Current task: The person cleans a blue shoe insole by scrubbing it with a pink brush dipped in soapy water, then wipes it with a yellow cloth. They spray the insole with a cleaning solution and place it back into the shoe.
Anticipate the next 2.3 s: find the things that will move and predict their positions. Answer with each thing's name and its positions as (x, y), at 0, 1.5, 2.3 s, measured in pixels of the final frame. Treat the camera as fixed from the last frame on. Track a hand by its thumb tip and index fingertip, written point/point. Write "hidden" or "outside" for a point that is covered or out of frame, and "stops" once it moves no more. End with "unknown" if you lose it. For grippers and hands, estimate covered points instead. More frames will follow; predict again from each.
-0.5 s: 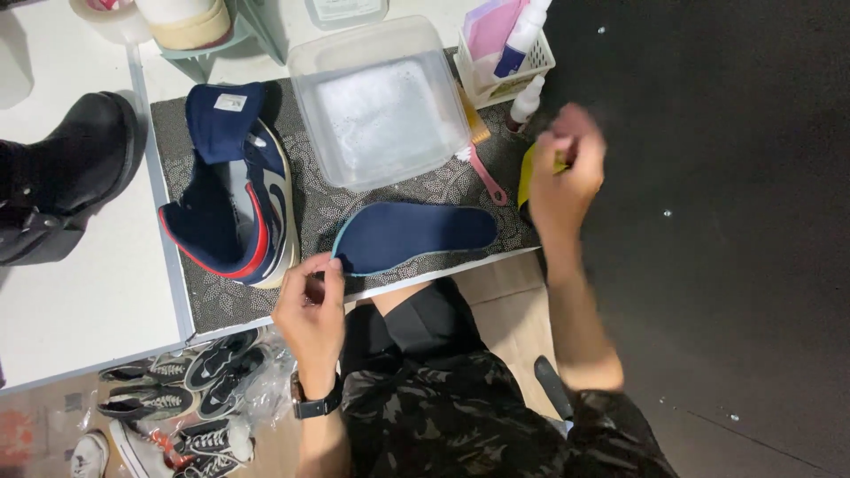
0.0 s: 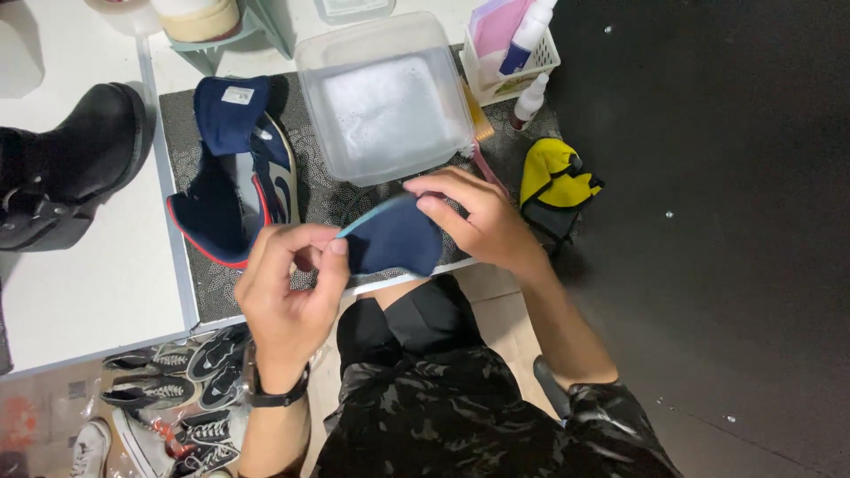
blue shoe insole: (393, 236) (107, 150) (161, 138)
left hand: (338, 236)/(334, 232) (50, 146)/(55, 124) (113, 143)/(120, 127)
right hand: (422, 199)/(405, 185) (412, 229)/(392, 230) (247, 281)/(249, 251)

